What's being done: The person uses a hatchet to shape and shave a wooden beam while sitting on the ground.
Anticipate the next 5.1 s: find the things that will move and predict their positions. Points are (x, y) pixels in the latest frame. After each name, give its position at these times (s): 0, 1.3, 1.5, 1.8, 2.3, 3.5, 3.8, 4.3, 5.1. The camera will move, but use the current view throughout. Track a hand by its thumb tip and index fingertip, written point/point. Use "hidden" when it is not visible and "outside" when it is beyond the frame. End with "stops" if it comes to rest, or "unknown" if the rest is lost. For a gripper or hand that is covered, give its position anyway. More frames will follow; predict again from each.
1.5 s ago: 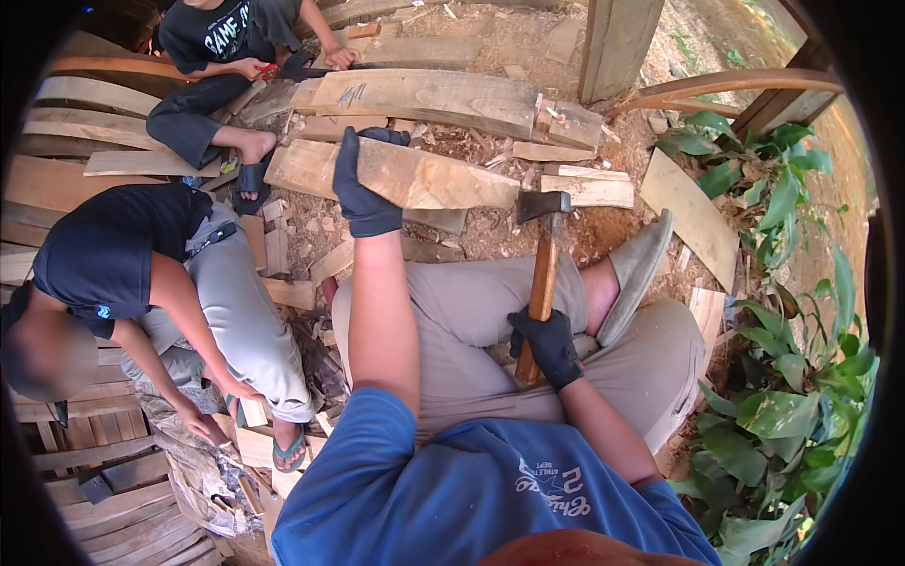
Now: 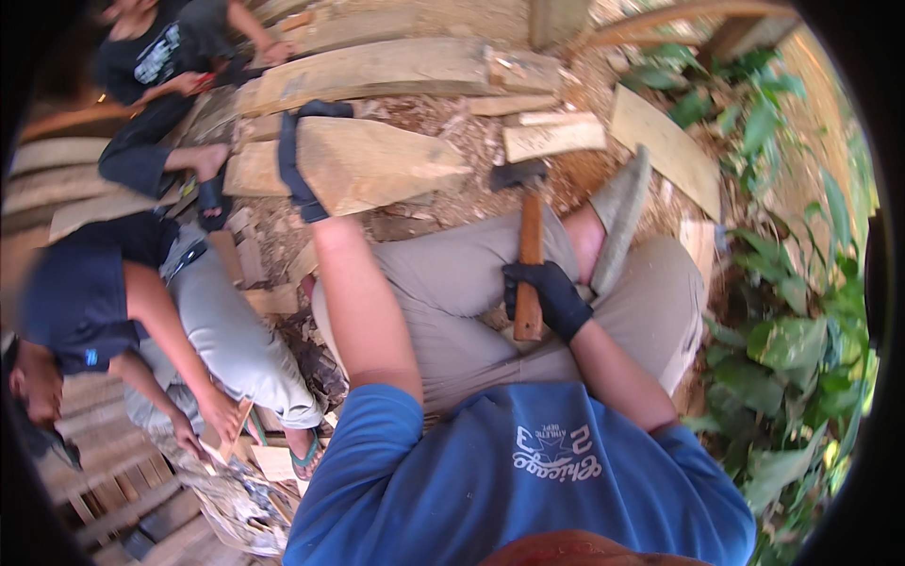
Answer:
hatchet with wooden handle: (530, 238) (537, 237) (535, 236) (535, 235) (536, 238) (550, 233) (545, 231) (547, 230) (539, 185)
tapered wooden block: (375, 164) (371, 168) (370, 169) (372, 168) (373, 168) (377, 178) (396, 173) (392, 151) (426, 141)
left hand: (283, 117)/(316, 116) (273, 122)/(313, 110) (269, 125)/(309, 109) (274, 121)/(314, 107) (272, 121)/(313, 109) (292, 129)/(325, 133) (329, 110)/(355, 118) (290, 139)/(305, 122) (347, 109)/(366, 103)
right hand: (507, 267)/(508, 279) (578, 231)/(502, 228) (584, 231)/(499, 228) (583, 240)/(483, 249) (535, 240)/(517, 257) (524, 246)/(530, 260) (519, 248)/(524, 263) (520, 247)/(527, 260) (514, 229)/(532, 222)

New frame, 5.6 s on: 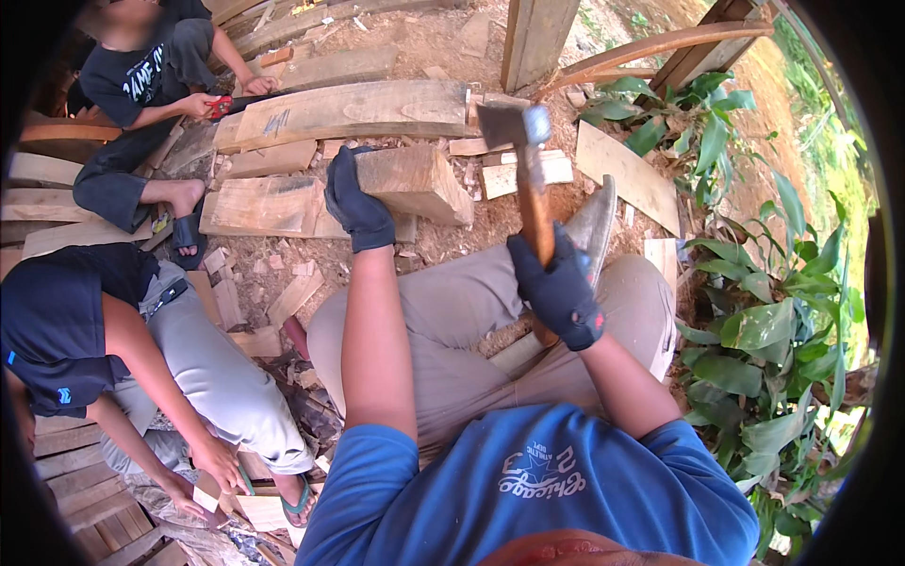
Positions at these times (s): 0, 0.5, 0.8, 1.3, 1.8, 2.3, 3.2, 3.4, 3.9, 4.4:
hatchet with wooden handle: (534, 209) (536, 208) (510, 207) (526, 209) (499, 205) (503, 204) (541, 212) (524, 226) (545, 231) (517, 255)
tapered wooden block: (414, 183) (407, 185) (405, 184) (403, 189) (400, 190) (402, 189) (401, 191) (402, 188) (407, 183) (469, 176)
left hand: (338, 154)/(357, 149) (323, 161)/(345, 155) (318, 166)/(343, 159) (314, 171)/(342, 162) (312, 166)/(342, 159) (314, 166)/(342, 159) (312, 167)/(341, 158) (316, 163)/(344, 155) (306, 170)/(343, 156) (474, 184)/(463, 134)
right hand: (508, 253)/(523, 249) (508, 245)/(517, 249) (500, 242)/(510, 251) (508, 237)/(517, 250) (492, 244)/(507, 245) (492, 248)/(506, 250) (522, 243)/(530, 252) (501, 255)/(510, 263) (524, 251)/(529, 260) (500, 263)/(502, 272)

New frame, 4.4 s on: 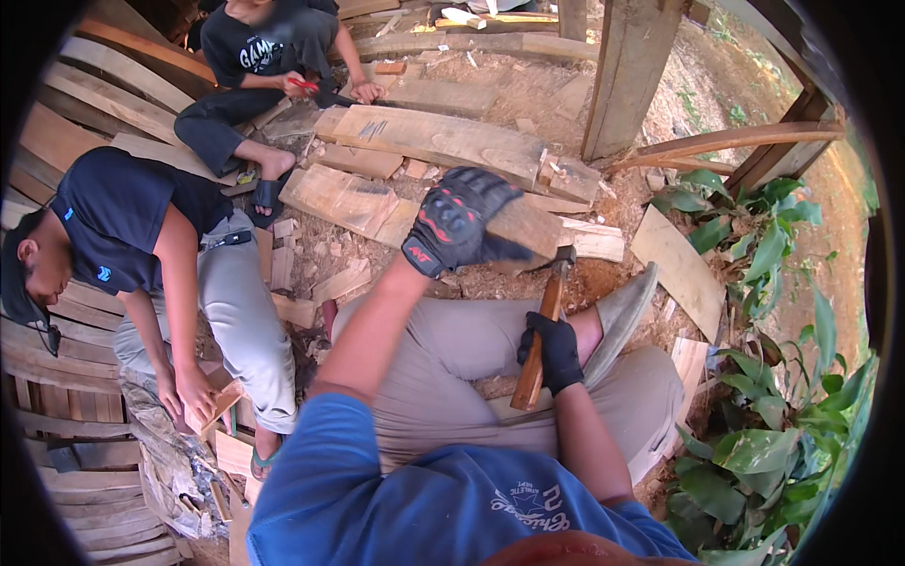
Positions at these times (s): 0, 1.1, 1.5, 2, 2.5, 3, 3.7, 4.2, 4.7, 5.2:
hatchet with wooden handle: (547, 314) (543, 314) (541, 311) (540, 310) (542, 310) (541, 311) (527, 327) stops
tapered wooden block: (515, 226) (450, 187) stops
left hand: (518, 235)/(519, 188) (446, 187)/(392, 152) (438, 183)/(393, 166) (433, 186)/(393, 174) (437, 183)/(396, 167) (440, 184)/(398, 168) (438, 183)/(399, 168) (438, 181)/(392, 159) (440, 178)/(395, 155) (435, 177)/(385, 159)
right hand: (530, 317)/(529, 325) (526, 314)/(524, 322) (524, 313)/(523, 319) (524, 314)/(521, 318) (525, 312)/(524, 319) (526, 311)/(524, 319) (513, 334)/(537, 302) (495, 346)/(545, 283) (497, 339)/(522, 288) (612, 329)/(559, 299)

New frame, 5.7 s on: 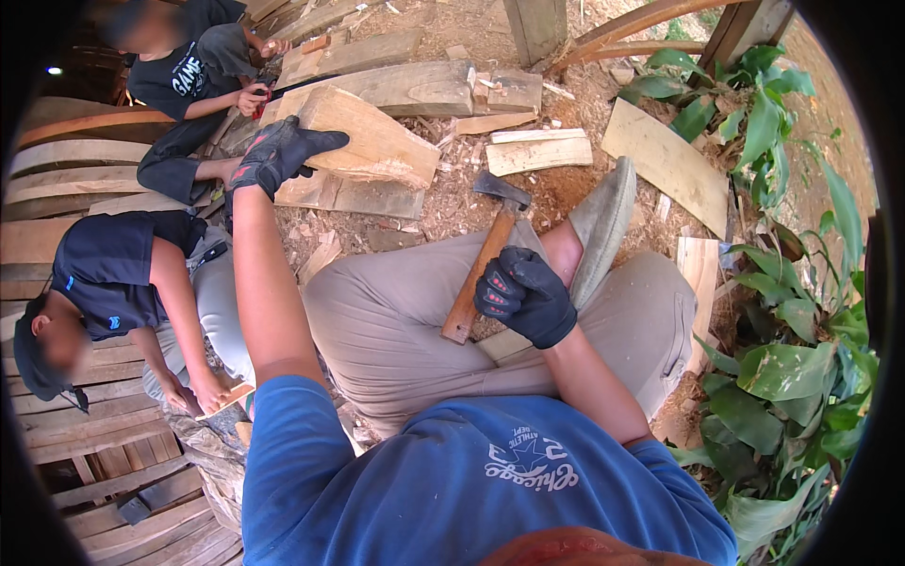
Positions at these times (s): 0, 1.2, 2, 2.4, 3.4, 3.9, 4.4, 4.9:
hatchet with wooden handle: (489, 255) (489, 255) (493, 252) (513, 219) (508, 232) (566, 190) (549, 185) (526, 229)
tapered wooden block: (366, 140) (357, 142) (344, 164) (340, 166) (398, 179) (395, 176) (408, 175) (411, 172)
left hand: (346, 137)/(309, 137) (340, 147)/(303, 148) (338, 181)/(318, 140) (331, 189)/(309, 145) (361, 193)/(359, 149) (380, 196)/(359, 152) (391, 178)/(376, 148) (390, 171)/(381, 145)
right hand: (509, 263)/(526, 280) (483, 262)/(513, 261) (488, 268)/(480, 275) (488, 304)/(500, 305) (492, 294)/(505, 304) (508, 269)/(517, 276) (525, 265)/(531, 265) (514, 281)/(522, 291)

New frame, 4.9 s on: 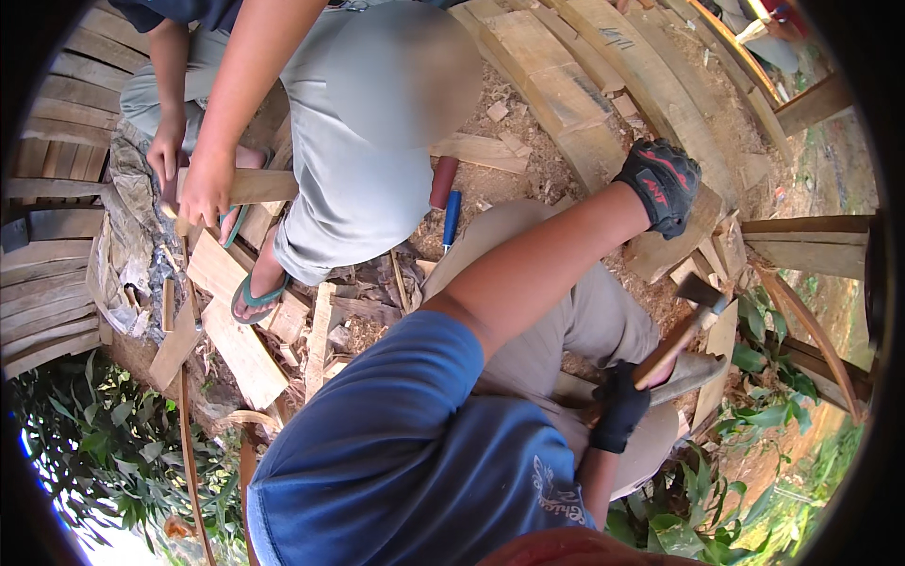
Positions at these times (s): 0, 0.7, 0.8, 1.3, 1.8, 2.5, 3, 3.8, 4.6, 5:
hatchet with wooden handle: (669, 347) (671, 336) (697, 349) (671, 332) (687, 349) (659, 327) (693, 337) (650, 321) (686, 336) (642, 321)
tapered wooden block: (674, 236) (673, 231) (673, 237) (671, 233) (668, 215) (667, 217) (673, 223) stops
left hand: (666, 214)/(677, 186) (668, 220)/(680, 188) (671, 223)/(682, 191) (676, 221)/(684, 189) (701, 182)/(672, 157) (697, 148)/(648, 140) (706, 158)/(653, 157) (713, 168)/(659, 156) stops
right hand: (623, 361)/(618, 370) (632, 354)/(626, 367) (651, 360)/(643, 373) (628, 349)/(624, 361) (637, 355)/(630, 360) (621, 342)/(611, 352) (641, 346)/(631, 358) (617, 340)/(613, 350) (642, 350)/(627, 362) (607, 334)/(595, 344)

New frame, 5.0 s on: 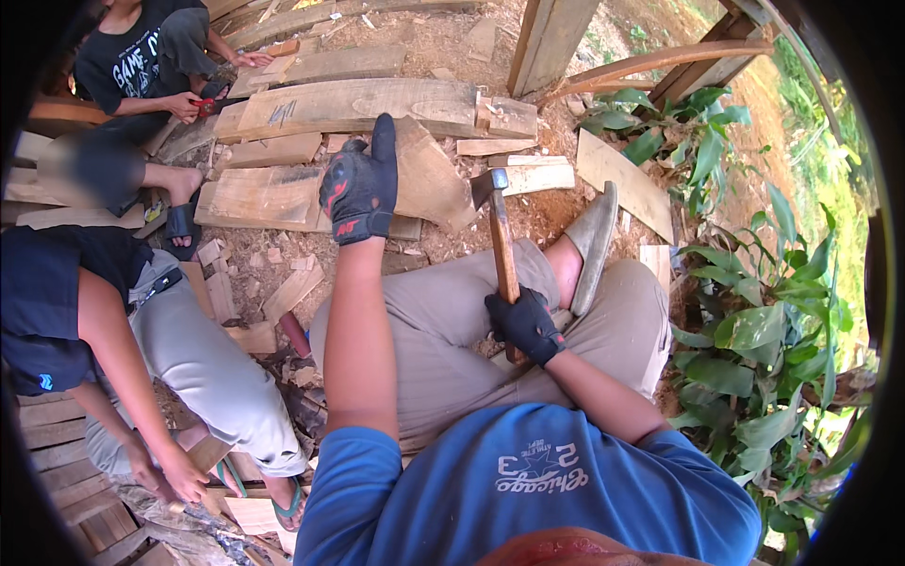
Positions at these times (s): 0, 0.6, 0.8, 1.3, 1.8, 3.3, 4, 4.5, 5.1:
tapered wooden block: (426, 175) (428, 181) (432, 187) (414, 194) (417, 188) (415, 176) stops
left hand: (387, 122)/(362, 152) (432, 161)/(384, 133) (435, 174)/(384, 140) (252, 175)/(328, 132) (302, 145)/(350, 128) (386, 99)/(358, 47) (394, 102)/(356, 69) (383, 109)/(364, 114) (392, 105)/(365, 87)

